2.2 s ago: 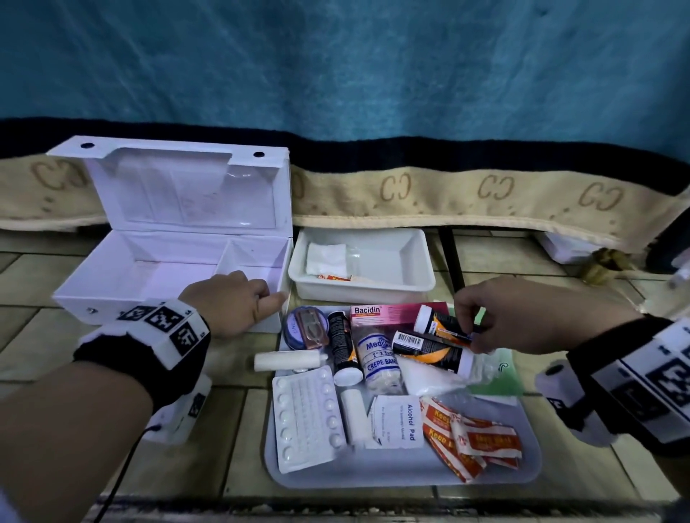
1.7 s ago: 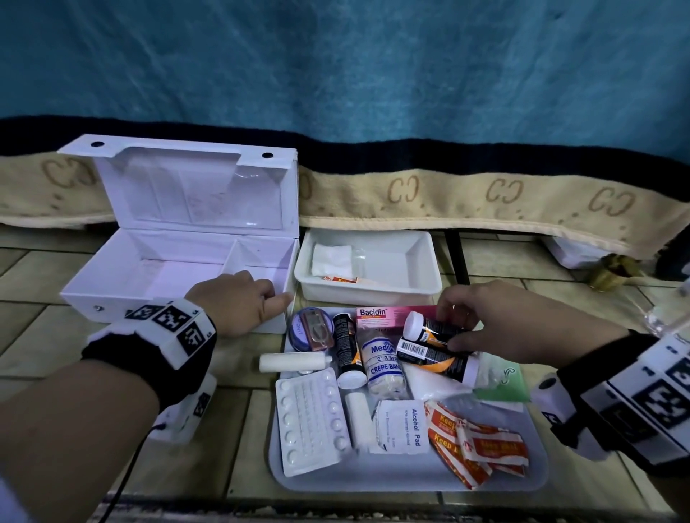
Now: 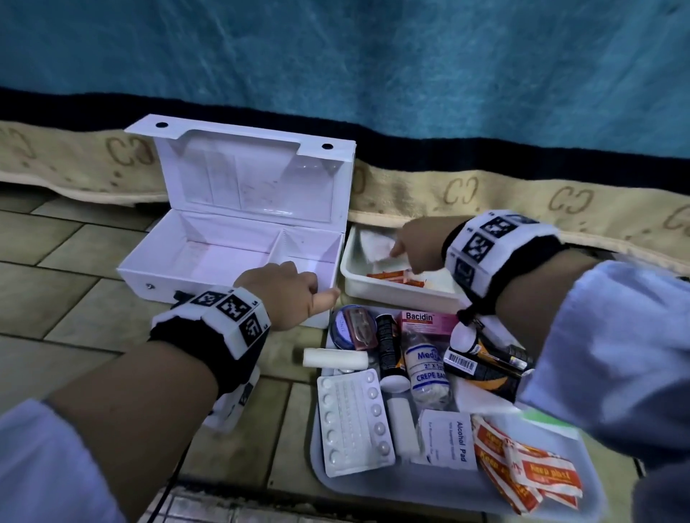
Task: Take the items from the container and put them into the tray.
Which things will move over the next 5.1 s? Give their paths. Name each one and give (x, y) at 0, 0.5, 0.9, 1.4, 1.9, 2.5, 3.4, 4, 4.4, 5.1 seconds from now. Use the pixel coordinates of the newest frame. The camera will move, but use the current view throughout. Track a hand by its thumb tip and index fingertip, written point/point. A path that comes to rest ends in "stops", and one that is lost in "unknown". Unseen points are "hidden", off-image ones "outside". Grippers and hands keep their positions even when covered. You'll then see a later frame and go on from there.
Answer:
white gauze pad packet: (378, 246) (431, 244) (534, 285) (535, 342) hidden hidden (534, 331) stops
orange and white plaster strip: hidden hidden hidden hidden (417, 282) (449, 275) (503, 458) (500, 450) stops
orange and white plaster strip: hidden hidden hidden hidden hidden hidden hidden (392, 278) (388, 274) (521, 401)
right hand: (411, 262)/(403, 254) (485, 244)/(437, 229) (581, 311)/(547, 271) (601, 351)/(548, 355) (436, 274)/(424, 257) (439, 254)/(434, 254) outside/(540, 506) (436, 268)/(420, 248) (412, 273)/(406, 279) (541, 404)/(532, 391)

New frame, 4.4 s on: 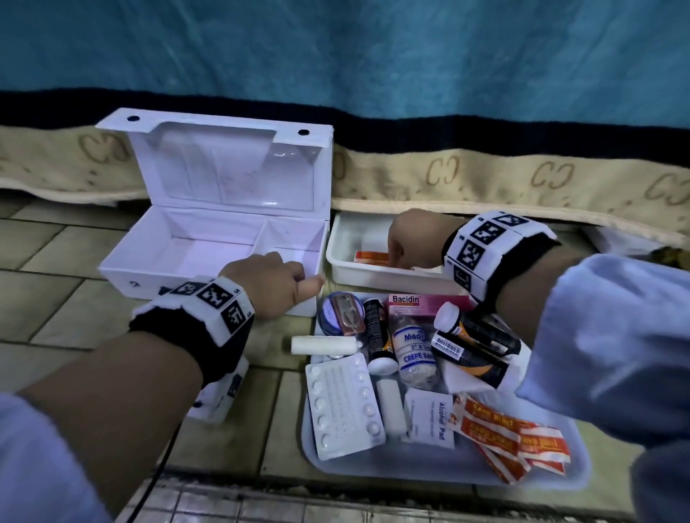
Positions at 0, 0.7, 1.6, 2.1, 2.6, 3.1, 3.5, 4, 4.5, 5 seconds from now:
orange and white plaster strip: (374, 259) (505, 374) (491, 416) stops
orange and white plaster strip: hidden (390, 263) (390, 263) (387, 255) (407, 229) (549, 389) (534, 425) stops
right hand: (398, 257)/(393, 263) (524, 376)/(514, 364) (406, 253)/(416, 240) (408, 252)/(419, 254) (424, 223)/(425, 230) (562, 393)/(577, 389) (544, 424)/(579, 413) (443, 231)/(440, 237) (402, 257)/(404, 254) (390, 260)/(396, 250)

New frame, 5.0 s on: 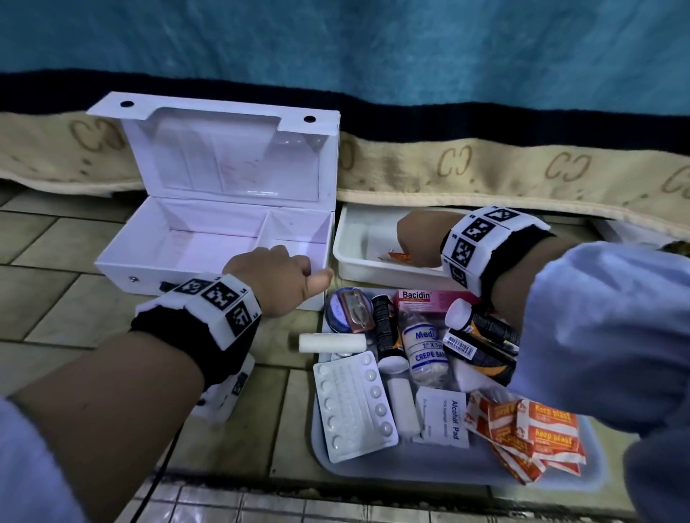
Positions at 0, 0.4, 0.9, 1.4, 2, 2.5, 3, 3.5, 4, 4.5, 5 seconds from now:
orange and white plaster strip: (399, 257) (413, 252) (515, 243) (566, 422) (552, 422) (552, 422) (552, 422) hidden hidden hidden hidden
orange and white plaster strip: hidden hidden (413, 262) (413, 262) (413, 262) (398, 260) (406, 210) (521, 398) (497, 448) (505, 445) (505, 445)
left hand: (328, 270)/(303, 284) (327, 271)/(301, 285) (328, 273)/(301, 289) (308, 268)/(311, 266) (325, 271)/(309, 279) (327, 271)/(304, 280) stops
right hand: (398, 254)/(405, 244) (429, 263)/(441, 251) (529, 237)/(520, 233) (577, 415)/(588, 415) (471, 250)/(466, 253) (410, 252)/(412, 260) (421, 209)/(420, 205) (526, 390)/(537, 392) (500, 420)/(521, 413) (376, 261)/(374, 249) (387, 271)/(374, 266)

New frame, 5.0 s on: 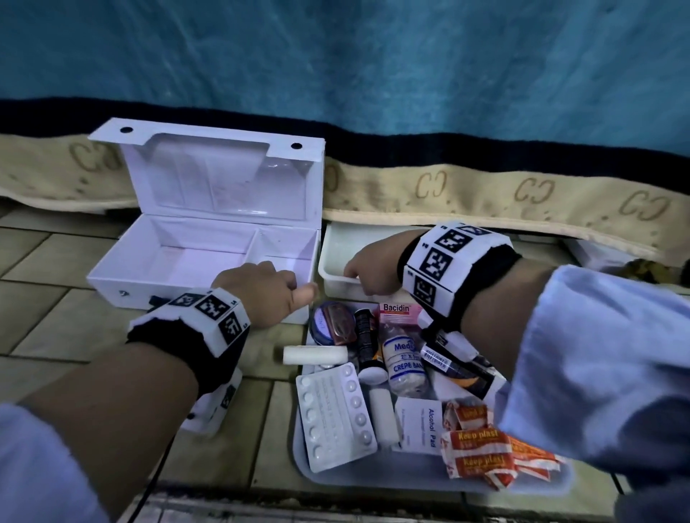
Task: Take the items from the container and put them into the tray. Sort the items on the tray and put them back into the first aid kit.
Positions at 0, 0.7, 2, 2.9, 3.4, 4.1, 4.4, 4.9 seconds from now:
black and orange tube with white cap: (464, 340) (464, 340) (538, 311) (177, 235) (173, 255) (168, 271) stops
black and orange tube with white cap: (461, 371) (461, 371) (486, 374) (121, 243) (120, 262) (142, 276) (160, 286) (166, 288)
left hand: (313, 284)/(290, 297) (314, 284)/(291, 298) (486, 380)/(497, 351) (136, 246)/(121, 225) (135, 254)/(135, 234) (133, 275)/(129, 296) (109, 338)/(124, 318) (104, 346)/(142, 323)
right hand: (370, 286)/(358, 281) (467, 298)/(446, 281) (542, 335)/(544, 328) (161, 223)/(177, 226) (172, 243)/(176, 240) (184, 265)/(163, 257) (192, 270)/(185, 254) (194, 271)/(191, 258)

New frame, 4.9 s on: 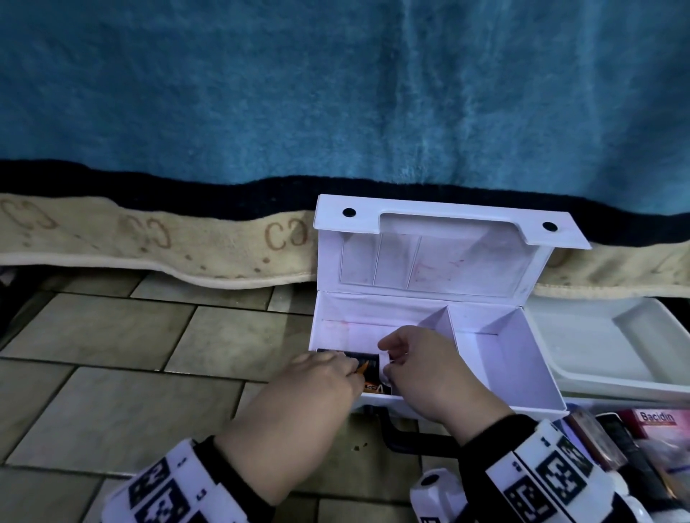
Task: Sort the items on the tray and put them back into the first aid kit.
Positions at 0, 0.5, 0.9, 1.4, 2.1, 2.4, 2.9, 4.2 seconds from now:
black and orange tube with white cap: (633, 457) (633, 457) (633, 457) (633, 457) (640, 469) (634, 469) (641, 472) (366, 366)
pink Bacidin box: (663, 421) (663, 421) (663, 421) (685, 419) (681, 414) (679, 414) (674, 413) (362, 321)
left hand: (316, 468)/(348, 433) (333, 442)/(346, 423) (505, 401)/(488, 378) outside/(689, 418) (661, 424)/(649, 414) (663, 421)/(648, 409) (677, 428)/(663, 384) (336, 315)/(342, 296)
right hand: (390, 362)/(375, 341) (395, 352)/(383, 328) (612, 388)/(596, 377) outside outside/(677, 482) outside/(676, 468) outside/(685, 450) (388, 365)/(387, 350)

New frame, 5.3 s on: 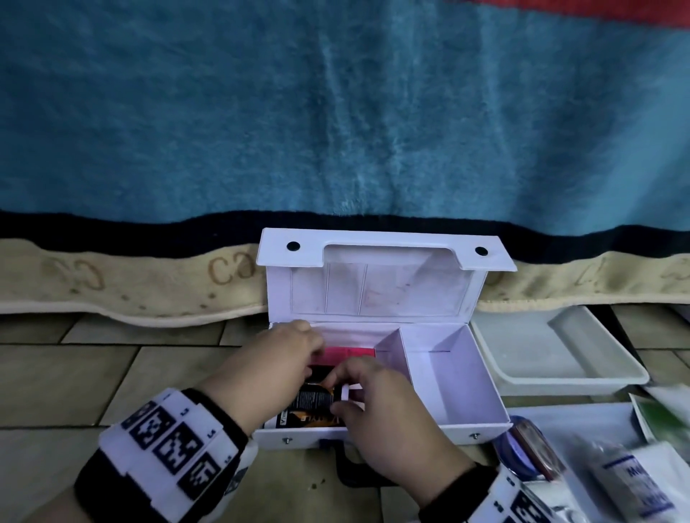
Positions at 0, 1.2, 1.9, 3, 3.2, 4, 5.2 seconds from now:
pink Bacidin box: (334, 357) (328, 369) (332, 366) (389, 401) stops
small clear case with reddish contents: (537, 448) (537, 448) (537, 448) (538, 444) (580, 447) (568, 463) (568, 463)
purple tape roll: (522, 451) (522, 451) (522, 451) (522, 451) (522, 451) (535, 410) (375, 402)
left hand: (313, 356)/(328, 343) (297, 366)/(319, 355) (298, 363)/(323, 357) (354, 430)/(382, 438) (348, 423)/(376, 424) (312, 438)/(323, 417) (316, 426)/(306, 428)
right hand: (331, 399)/(315, 385) (331, 412)/(319, 392) (322, 400)/(315, 378) (531, 438)/(548, 446) (567, 441)/(594, 455) (513, 413)/(517, 370) (538, 391)/(557, 404)

